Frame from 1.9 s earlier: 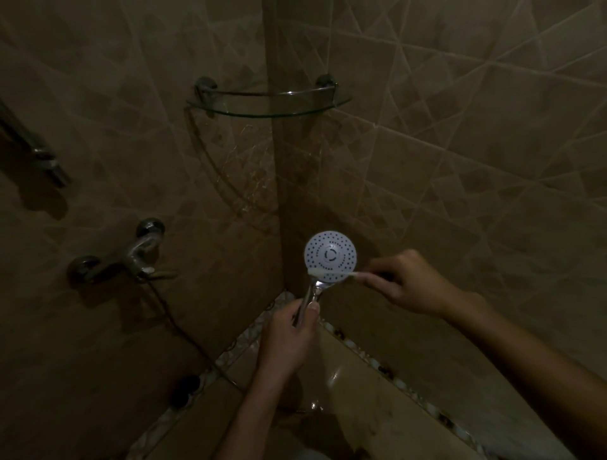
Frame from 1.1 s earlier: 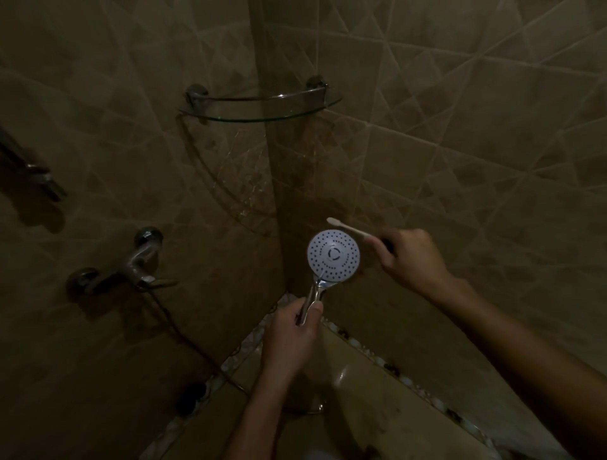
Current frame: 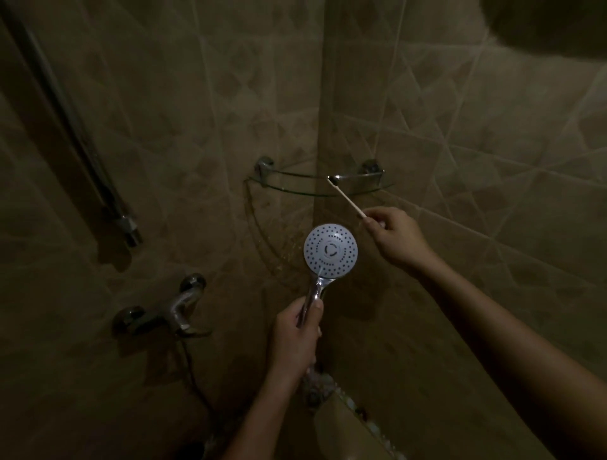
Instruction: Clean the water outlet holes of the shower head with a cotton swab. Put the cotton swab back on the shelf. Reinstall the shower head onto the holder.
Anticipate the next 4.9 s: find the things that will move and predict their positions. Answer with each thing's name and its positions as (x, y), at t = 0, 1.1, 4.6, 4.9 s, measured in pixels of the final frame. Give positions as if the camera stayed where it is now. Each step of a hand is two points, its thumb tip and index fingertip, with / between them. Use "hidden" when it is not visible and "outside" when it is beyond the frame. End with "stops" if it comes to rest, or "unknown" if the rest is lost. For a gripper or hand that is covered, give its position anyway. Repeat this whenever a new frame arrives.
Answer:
chrome handheld shower head: (326, 265) (285, 229) (316, 367) (320, 360)
white cleaning swab with dark tip: (352, 203) (313, 171) hidden (324, 176)
flexible metal shower hose: (201, 398) (201, 398) (234, 428) (225, 429)
left hand: (319, 301)/(321, 322) (280, 258)/(285, 275) (228, 357)/(228, 359) (219, 338)/(222, 339)
right hand: (365, 216)/(356, 213) (326, 172)/(331, 178) (305, 391)/(305, 388) (311, 381)/(311, 382)

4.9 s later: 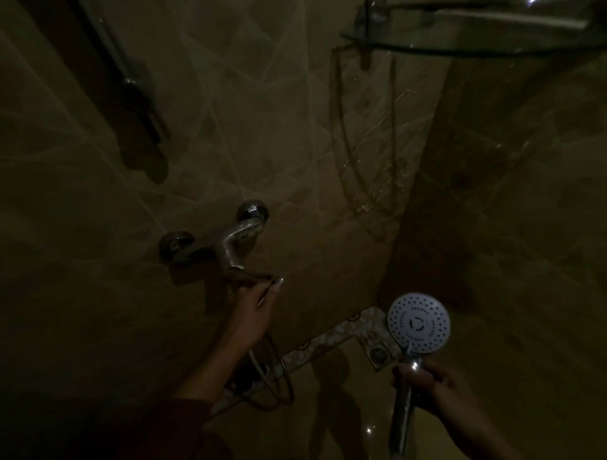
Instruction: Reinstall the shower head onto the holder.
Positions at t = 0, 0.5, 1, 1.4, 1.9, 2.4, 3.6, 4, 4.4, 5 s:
chrome handheld shower head: (415, 345) (450, 341) (474, 321) (472, 296) (487, 288) (489, 294) (489, 275) (495, 270) (497, 265) (474, 269)
flexible metal shower hose: (279, 389) (292, 385) (291, 422) (360, 435) (379, 402) (380, 443) (396, 399) (388, 368) (399, 390) (378, 367)
left hand: (279, 286)/(282, 287) (285, 288)/(291, 290) (363, 314)/(352, 329) (438, 293)/(418, 304) (470, 290)/(447, 297) (494, 294)/(464, 296) (485, 258)/(457, 259) (466, 260)/(444, 269) (483, 251)/(459, 255) (455, 254)/(431, 256)
right hand: (398, 371)/(397, 370) (431, 370)/(427, 371) (465, 338)/(450, 349) (460, 309)/(452, 321) (479, 299)/(466, 315) (473, 308)/(466, 326) (477, 285)/(467, 302) (489, 281)/(476, 295) (492, 278)/(481, 294) (465, 282)/(457, 302)

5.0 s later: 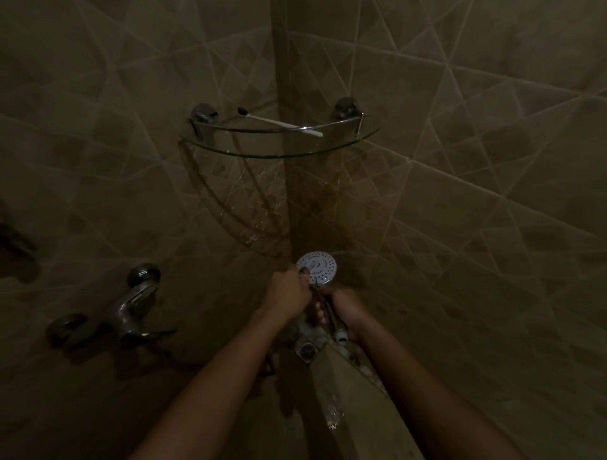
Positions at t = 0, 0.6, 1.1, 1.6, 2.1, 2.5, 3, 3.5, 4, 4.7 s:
chrome handheld shower head: (320, 279) (308, 272) (298, 269) (302, 226) (337, 138) (377, 106) (410, 102) (425, 81) (423, 74) (454, 108)
flexible metal shower hose: (268, 371) (230, 405) (190, 412) (210, 381) (254, 379) (294, 419) (314, 442) (313, 452) outside outside
left hand: (304, 273)/(294, 276) (252, 305)/(247, 315) (214, 318)/(215, 324) (226, 300)/(222, 314) (291, 281)/(291, 287) (349, 267)/(350, 273) (380, 272)/(386, 273) (387, 283)/(390, 274) (388, 304)/(395, 297) (392, 329)/(401, 326)
right hand: (317, 289)/(312, 305) (308, 279)/(298, 293) (296, 281)/(287, 291) (301, 246)/(292, 250) (335, 171)/(323, 168) (375, 151)/(360, 134) (393, 151)/(377, 139) (404, 157)/(380, 138) (406, 176)/(378, 142) (421, 191)/(392, 166)

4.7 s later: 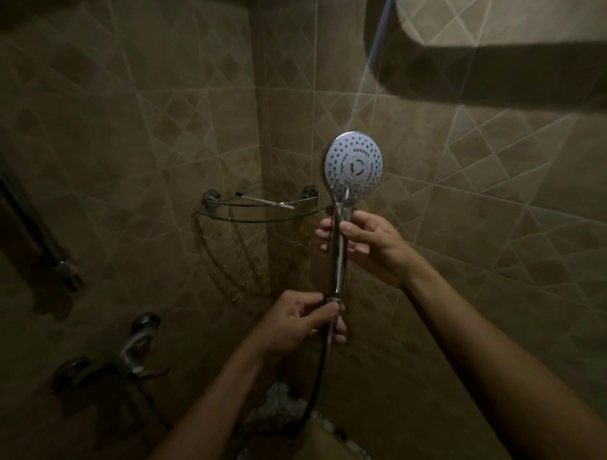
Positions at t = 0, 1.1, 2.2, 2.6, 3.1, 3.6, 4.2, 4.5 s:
chrome handheld shower head: (349, 190) (347, 195) (335, 201) (336, 193) (326, 202) (335, 196) (339, 201) (329, 197)
flexible metal shower hose: (300, 427) (280, 420) (288, 429) (291, 432) (295, 443) (297, 434) stops
left hand: (334, 307)/(342, 311) (319, 300)/(324, 308) (326, 308)/(331, 309) (324, 303)/(330, 298) (330, 306)/(335, 307) (328, 305)/(334, 304) (324, 311)/(328, 311) (321, 311)/(328, 303)
right hand: (341, 228)/(326, 217) (327, 236)/(322, 222) (310, 249)/(323, 230) (329, 245)/(321, 229) (328, 246)/(319, 235) (332, 245)/(325, 233) (317, 256)/(322, 238) (322, 254)/(317, 238)

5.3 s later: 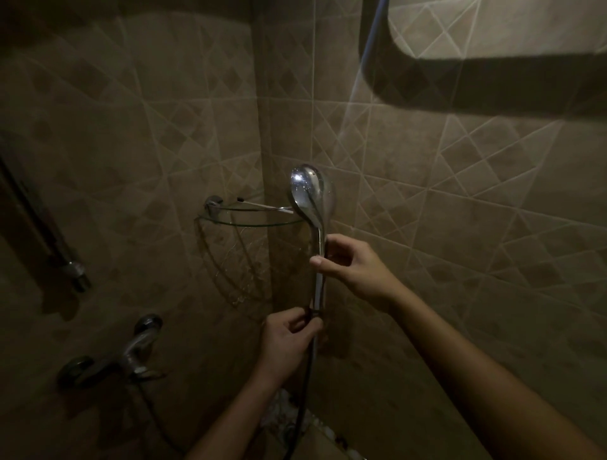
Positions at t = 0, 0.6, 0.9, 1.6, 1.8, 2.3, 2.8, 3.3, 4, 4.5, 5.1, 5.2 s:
chrome handheld shower head: (313, 216) (331, 216) (332, 220) (316, 218) (312, 219) (308, 219) (320, 220) (327, 218) (309, 223) (305, 220) (326, 225) (324, 225)
flexible metal shower hose: (293, 444) (287, 443) (285, 444) (287, 442) (288, 443) (289, 449) stops
left hand: (319, 321)/(324, 320) (319, 321)/(325, 316) (315, 324)/(320, 321) (314, 326)/(320, 322) (315, 324)/(321, 320) (312, 327)/(319, 322) (310, 325)/(316, 320) (311, 323)/(317, 319) (314, 330)/(313, 332) (311, 327)/(314, 326) (309, 329)/(311, 329) (311, 329)/(316, 326)
right hand: (315, 261)/(311, 248) (319, 269)/(314, 253) (315, 271)/(312, 253) (310, 274)/(307, 250) (311, 267)/(305, 251) (311, 272)/(304, 259) (311, 273)/(307, 255) (308, 271)/(310, 246) (309, 273)/(304, 249) (308, 274)/(304, 255) stops

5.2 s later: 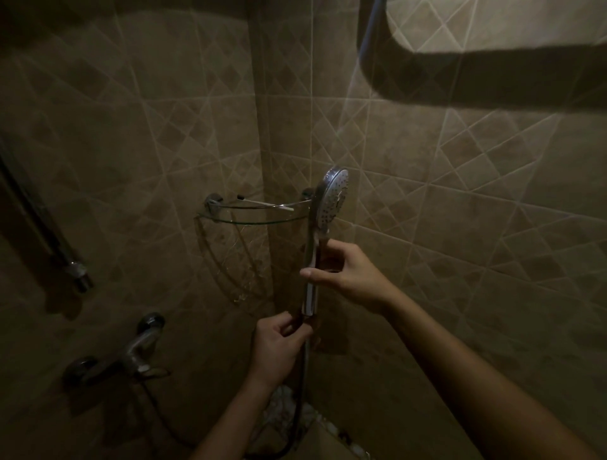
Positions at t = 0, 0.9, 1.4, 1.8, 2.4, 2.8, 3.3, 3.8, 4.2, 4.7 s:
chrome handheld shower head: (324, 221) (317, 221) (326, 221) (326, 220) (315, 216) (308, 221) (333, 221) (316, 235) (305, 256) (317, 281)
flexible metal shower hose: (289, 446) (295, 444) (297, 447) (294, 447) (286, 448) (287, 450) (297, 443) (294, 457) (274, 426) (254, 450)
left hand: (313, 324)/(318, 322) (322, 322)/(326, 316) (321, 325)/(324, 318) (317, 319)/(321, 310) (312, 321)/(316, 317) (312, 321)/(312, 325) (362, 339)/(353, 363) (334, 323)/(327, 322) (302, 350)/(297, 347) (172, 363)/(174, 366)
right hand: (307, 273)/(304, 254) (321, 272)/(313, 250) (310, 275)/(315, 263) (313, 273)/(311, 254) (307, 265)/(306, 250) (303, 266)/(303, 252) (302, 241)/(322, 267) (303, 259)/(303, 268) (298, 274)/(292, 279) (313, 278)/(312, 292)

